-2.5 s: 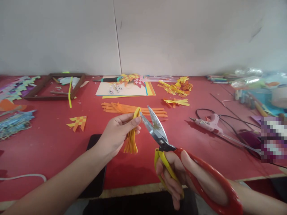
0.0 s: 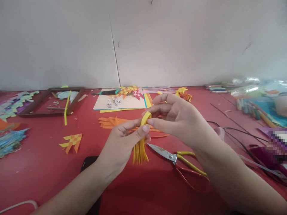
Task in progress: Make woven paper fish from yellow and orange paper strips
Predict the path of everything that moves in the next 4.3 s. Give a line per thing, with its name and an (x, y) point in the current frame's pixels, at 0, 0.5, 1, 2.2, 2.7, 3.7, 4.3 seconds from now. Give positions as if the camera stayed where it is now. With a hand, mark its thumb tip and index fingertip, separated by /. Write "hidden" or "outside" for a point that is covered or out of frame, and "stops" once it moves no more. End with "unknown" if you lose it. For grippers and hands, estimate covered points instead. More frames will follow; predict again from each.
bundle of yellow paper strips: (140, 141) (141, 141) (142, 145) (140, 148) (140, 136) (139, 119) (141, 121)
left hand: (148, 126)/(150, 120) (148, 125)/(150, 118) (147, 121)/(150, 122) (142, 118)/(147, 120) (142, 118)/(147, 118) (137, 122)/(139, 132) (143, 126)/(144, 132)
right hand: (149, 120)/(153, 105) (148, 121)/(151, 103) (147, 118)/(147, 97) (142, 115)/(141, 102) (145, 116)/(145, 99) (144, 123)/(142, 102) (148, 121)/(142, 114)

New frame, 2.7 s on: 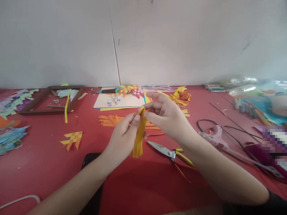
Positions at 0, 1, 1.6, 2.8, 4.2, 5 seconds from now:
bundle of yellow paper strips: (140, 133) (139, 116) (141, 117) (136, 115) (142, 125) (142, 130)
scissors with red and yellow handles: (173, 155) (173, 155) (173, 155) (173, 155) (162, 152) (159, 155)
left hand: (143, 115)/(147, 116) (138, 119)/(139, 128) (143, 123)/(144, 128) (133, 117)/(135, 124) (138, 128)/(142, 123) (139, 132)/(144, 125)
right hand: (145, 113)/(145, 97) (144, 120)/(142, 100) (148, 117)/(142, 111) unknown

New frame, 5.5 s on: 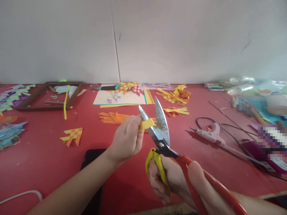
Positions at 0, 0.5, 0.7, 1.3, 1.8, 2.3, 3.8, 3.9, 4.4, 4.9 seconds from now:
bundle of yellow paper strips: (145, 125) (146, 125) (145, 125) (146, 126) (146, 126) (145, 126) (130, 126) (133, 130) (131, 134) (135, 138)
left hand: (142, 128)/(147, 117) (142, 129)/(147, 116) (142, 128)/(147, 116) (142, 129)/(148, 115) (142, 129)/(148, 113) (142, 129)/(147, 112) (132, 111)/(139, 116) (135, 114)/(143, 120) (137, 118)/(143, 125) (136, 118)/(140, 120)
right hand: (189, 153)/(157, 184) (189, 157)/(163, 187) (188, 157)/(161, 181) (181, 157)/(161, 184) (181, 162)/(160, 188) (185, 163)/(162, 186) (179, 149)/(174, 146) (171, 133)/(166, 132) (139, 114)/(136, 111) (140, 116)/(138, 114)

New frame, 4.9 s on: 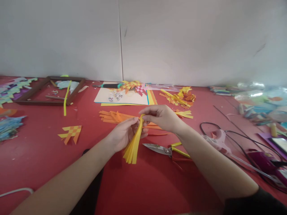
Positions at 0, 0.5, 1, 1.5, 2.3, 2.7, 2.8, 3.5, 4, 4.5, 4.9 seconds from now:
bundle of yellow paper strips: (135, 141) (133, 143) (131, 142) (132, 138) (132, 142) (132, 142) (132, 142) (129, 141) (144, 128) (137, 147) (138, 157)
left hand: (138, 119)/(142, 122) (145, 123)/(139, 124) (143, 120)/(139, 122) (139, 119)/(138, 121) (138, 120)/(138, 121) (140, 120)/(137, 121) (140, 120)/(137, 122) (144, 122)/(137, 123) (143, 131)/(143, 131) (148, 128)/(149, 132) (153, 135)/(161, 149)
right hand: (142, 118)/(140, 115) (141, 116)/(140, 118) (140, 115)/(139, 118) (143, 114)/(138, 113) (141, 116)/(138, 116) (142, 117)/(138, 116) (142, 118)/(139, 115) (148, 119)/(143, 120) (148, 119)/(151, 128) (150, 126)/(153, 131) (154, 132)/(157, 135)

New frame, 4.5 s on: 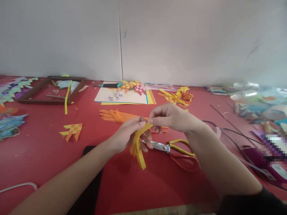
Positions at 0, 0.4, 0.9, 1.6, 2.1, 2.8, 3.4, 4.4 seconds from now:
bundle of yellow paper strips: (136, 142) (137, 152) (140, 155) (142, 128) (142, 131) (127, 134) (116, 136) (118, 133)
left hand: (147, 124)/(147, 128) (151, 131)/(159, 144) (150, 131)/(157, 144) (140, 130)/(137, 139) (139, 137)/(139, 125) (121, 138)/(124, 130) (101, 135)/(105, 133) (108, 135)/(109, 128)
right hand: (148, 122)/(151, 127) (152, 129)/(155, 132) (154, 130)/(158, 133) (166, 119)/(167, 123) (152, 129)/(152, 133) (137, 134)/(140, 140) (136, 134)/(136, 138) (138, 131)/(140, 137)

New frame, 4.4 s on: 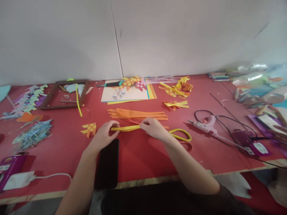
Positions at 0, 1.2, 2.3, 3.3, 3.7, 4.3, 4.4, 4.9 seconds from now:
left hand: (119, 131)/(119, 125) (133, 133)/(128, 131) (125, 130)/(124, 130) (130, 109)/(128, 113) (132, 119)/(132, 111) (135, 120)/(134, 114) stops
right hand: (142, 126)/(144, 130) (138, 126)/(140, 131) (144, 122)/(144, 122) (145, 112)/(145, 113) (146, 116)/(146, 110) (144, 116)/(144, 114) (145, 116)/(144, 114) (147, 117)/(145, 115)

